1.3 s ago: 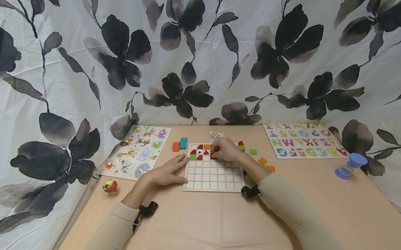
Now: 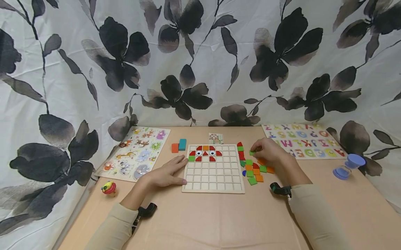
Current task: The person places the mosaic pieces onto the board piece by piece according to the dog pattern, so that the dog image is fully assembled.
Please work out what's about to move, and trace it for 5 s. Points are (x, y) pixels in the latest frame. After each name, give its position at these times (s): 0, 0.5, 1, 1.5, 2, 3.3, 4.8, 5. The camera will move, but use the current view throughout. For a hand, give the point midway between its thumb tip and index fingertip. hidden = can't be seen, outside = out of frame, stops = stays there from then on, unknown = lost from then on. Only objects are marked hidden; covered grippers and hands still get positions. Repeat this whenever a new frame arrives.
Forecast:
light green square tile: (253, 153) (238, 146) (220, 159) stops
red quarter-circle tile: (239, 144) (239, 144) (239, 144) (239, 144) (239, 144) (213, 147) (190, 164) (190, 164)
right hand: (252, 153) (237, 148) (219, 162) (218, 161) (235, 140) (211, 147) (191, 164) (208, 154)

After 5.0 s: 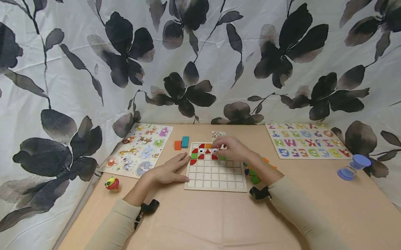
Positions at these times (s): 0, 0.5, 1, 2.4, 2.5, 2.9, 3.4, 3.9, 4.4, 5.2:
red quarter-circle tile: (245, 157) (245, 157) (245, 156) (201, 158) (200, 158) (200, 161) stops
orange square tile: (266, 160) (266, 160) (266, 160) (266, 160) (266, 160) (266, 160) (266, 160) (265, 160) (264, 161) (221, 150)
right hand: (211, 152) (241, 156) (242, 157) (199, 160) (198, 161) (197, 163) (200, 161) (246, 157) (263, 162) (219, 151)

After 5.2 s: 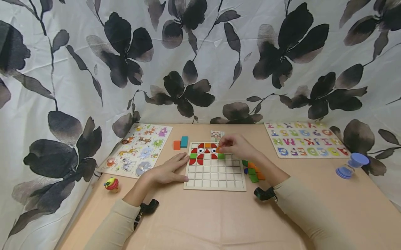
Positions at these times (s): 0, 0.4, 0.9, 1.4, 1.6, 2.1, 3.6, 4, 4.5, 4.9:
orange square tile: (220, 149) (208, 161) stops
red quarter-circle tile: (258, 163) (258, 163) (258, 163) (258, 163) (258, 163) (257, 163) (214, 163) stops
right hand: (219, 150) (206, 160) (204, 163) (245, 155) (261, 157) (260, 166) (212, 164) (212, 162) (216, 158) (240, 146)

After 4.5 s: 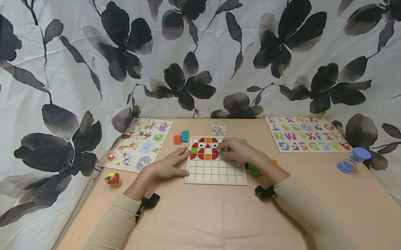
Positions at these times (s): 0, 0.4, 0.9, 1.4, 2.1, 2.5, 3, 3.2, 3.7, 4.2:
red quarter-circle tile: (245, 146) (245, 146) (245, 147) (237, 144) (223, 157) stops
right hand: (217, 152) (241, 141) (245, 149) (236, 147) (221, 160) (221, 159) (228, 147) (240, 137) (245, 144) (238, 142)

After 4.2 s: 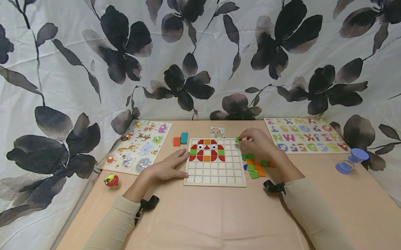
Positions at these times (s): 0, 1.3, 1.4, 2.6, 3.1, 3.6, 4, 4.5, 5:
light green square tile: (238, 140) (207, 165) stops
orange square tile: (271, 164) (271, 164) (271, 164) (248, 151) (216, 165) stops
right hand: (237, 143) (243, 153) (250, 154) (248, 152) (214, 163) (211, 166) (221, 156) (242, 154) (243, 157)

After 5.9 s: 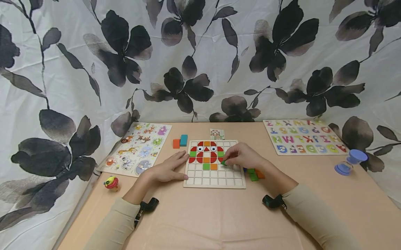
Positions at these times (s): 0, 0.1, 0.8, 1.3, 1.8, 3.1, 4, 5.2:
small dark blue tile: (245, 169) (245, 169) (245, 169) (245, 169) (245, 169) (228, 168) (228, 170) hidden
right hand: (224, 163) (221, 166) (220, 169) (219, 170) (235, 164) (227, 169) (227, 172) (234, 163)

